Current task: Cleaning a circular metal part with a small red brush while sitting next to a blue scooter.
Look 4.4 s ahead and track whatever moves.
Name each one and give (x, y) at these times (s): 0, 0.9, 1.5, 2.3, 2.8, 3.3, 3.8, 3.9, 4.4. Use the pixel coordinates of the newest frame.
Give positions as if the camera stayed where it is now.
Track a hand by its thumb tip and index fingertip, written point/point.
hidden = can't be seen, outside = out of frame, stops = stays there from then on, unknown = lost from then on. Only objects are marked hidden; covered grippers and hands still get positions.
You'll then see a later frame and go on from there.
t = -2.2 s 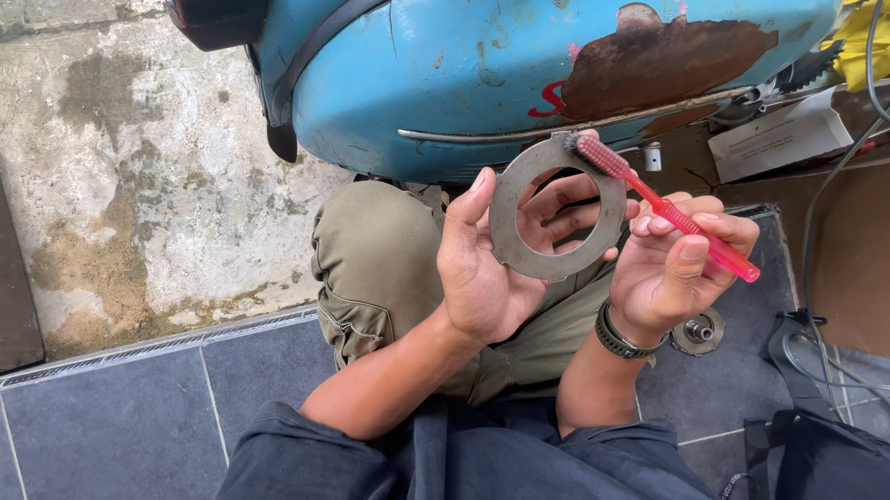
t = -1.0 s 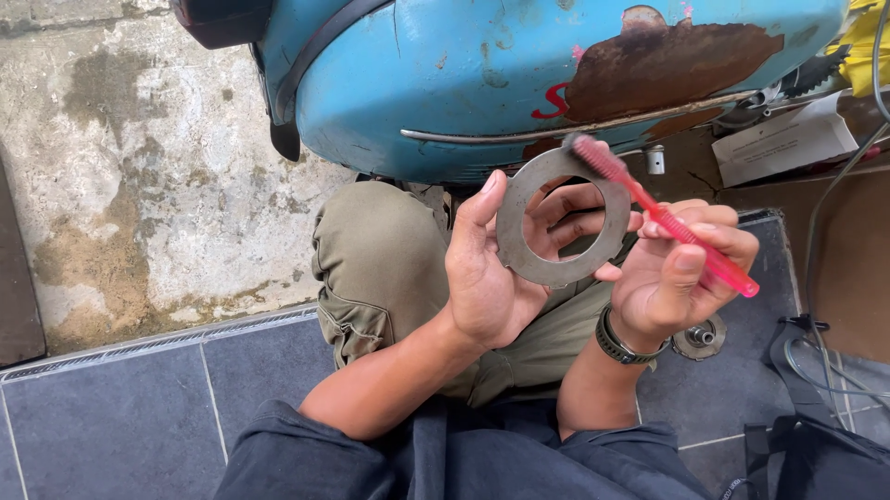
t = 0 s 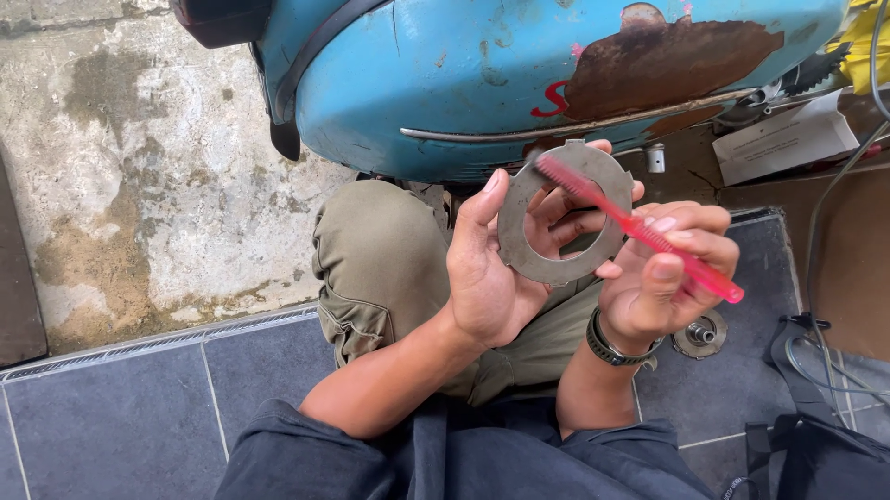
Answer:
red toothbrush: (638, 229) (630, 235) (636, 227) (641, 227) (642, 225) (648, 222) (633, 232) (658, 218) (640, 229)

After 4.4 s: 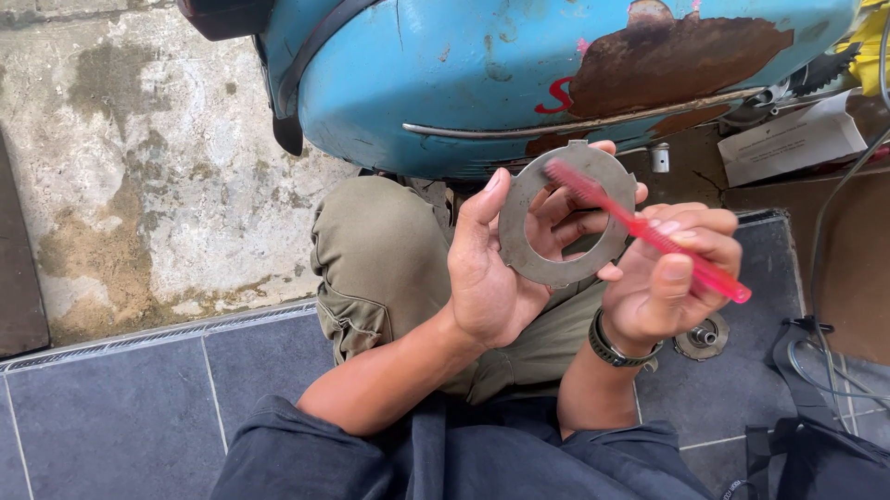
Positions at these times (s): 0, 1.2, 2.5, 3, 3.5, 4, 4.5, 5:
gray metal ring plate: (566, 214) (567, 214) (566, 216) (564, 216) (466, 170) (470, 182) (480, 190) (506, 196)
red toothbrush: (647, 231) (672, 224) (647, 229) (665, 227) (628, 265) (264, 410) (679, 246) (625, 199)
left hand: (497, 173)/(602, 146) (497, 175)/(602, 159) (498, 175)/(605, 151) (496, 174)/(606, 149) (391, 151)/(483, 103) (395, 154)/(493, 107) (403, 163)/(497, 123) (435, 165)/(530, 129)
right hand: (675, 258)/(682, 242) (701, 252)/(698, 238) (681, 258)/(685, 242) (696, 259)/(694, 241) (647, 408)/(616, 404) (574, 473)/(575, 453) (722, 376)/(695, 368) (664, 219)/(675, 199)

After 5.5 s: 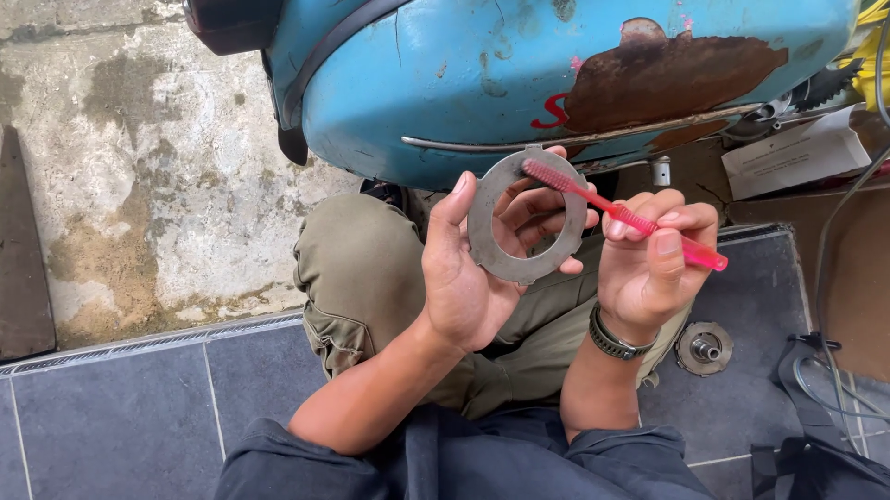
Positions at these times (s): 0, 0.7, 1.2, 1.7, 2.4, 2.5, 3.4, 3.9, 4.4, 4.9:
gray metal ring plate: (526, 215) (528, 217) (534, 219) (535, 219) (540, 222) stops
red toothbrush: (624, 214) (630, 219) (628, 216) (628, 221) (638, 216) (631, 222) (625, 229) (625, 229) (627, 229) (621, 234)
left hand: (460, 179)/(557, 150) (454, 181)/(560, 147) (462, 186)/(561, 155) (465, 184)/(567, 153) (467, 187)/(564, 165) (467, 186)/(563, 169) (471, 187)/(567, 171) (471, 186)/(563, 171) (469, 186)/(563, 173) (473, 186)/(568, 166)
right hand: (664, 235)/(673, 223) (673, 243)/(673, 226) (676, 250)/(672, 224) (683, 256)/(675, 227) (690, 252)/(682, 225) (684, 255)/(677, 229) (680, 261)/(676, 238) stops

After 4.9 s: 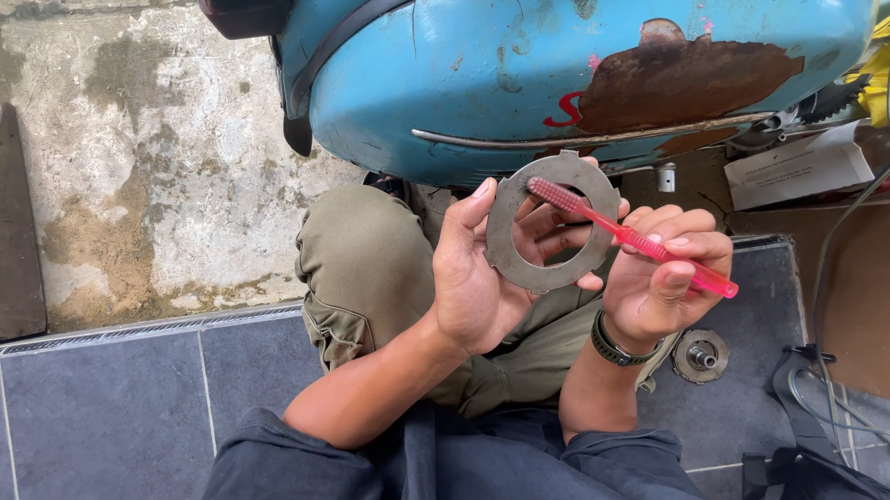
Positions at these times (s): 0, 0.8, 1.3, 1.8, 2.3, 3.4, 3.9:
red toothbrush: (631, 237) (641, 233) (650, 226) (631, 233) (653, 227) (639, 235) (659, 227)
right hand: (688, 268)/(681, 246) (694, 265)/(687, 245) (697, 262)/(694, 238) (685, 265)/(679, 245) (703, 265)/(698, 240) (695, 267)/(686, 245) (711, 262)/(702, 240)

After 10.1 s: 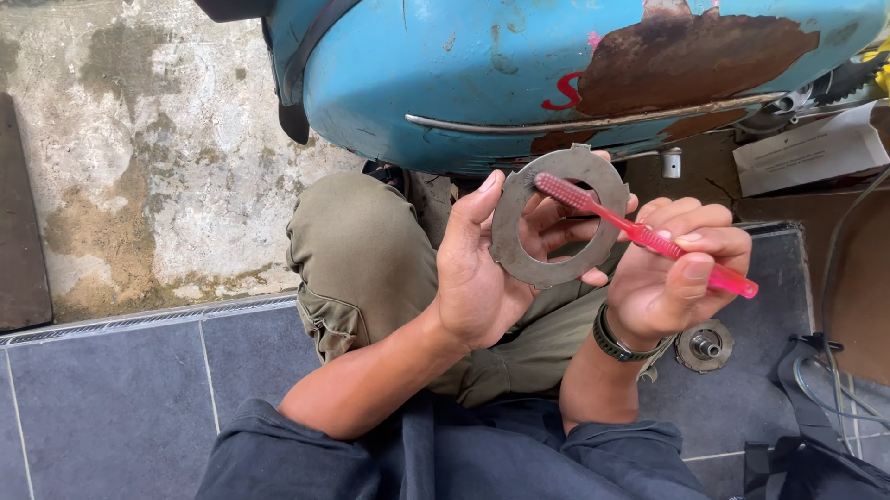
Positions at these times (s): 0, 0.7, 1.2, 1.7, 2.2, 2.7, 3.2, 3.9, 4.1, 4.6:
red toothbrush: (645, 236) (640, 236) (670, 221) (636, 239) (663, 220) (645, 231) (654, 226) (648, 230) (645, 233) (649, 225)
right hand: (705, 259)/(699, 244) (700, 259)/(693, 244) (722, 253)/(710, 239) (699, 259)/(688, 242) (718, 250)/(706, 234) (697, 253)/(692, 237) (711, 251)/(699, 239) (705, 253)/(695, 238) (698, 255)/(690, 240) (705, 252)/(695, 236)

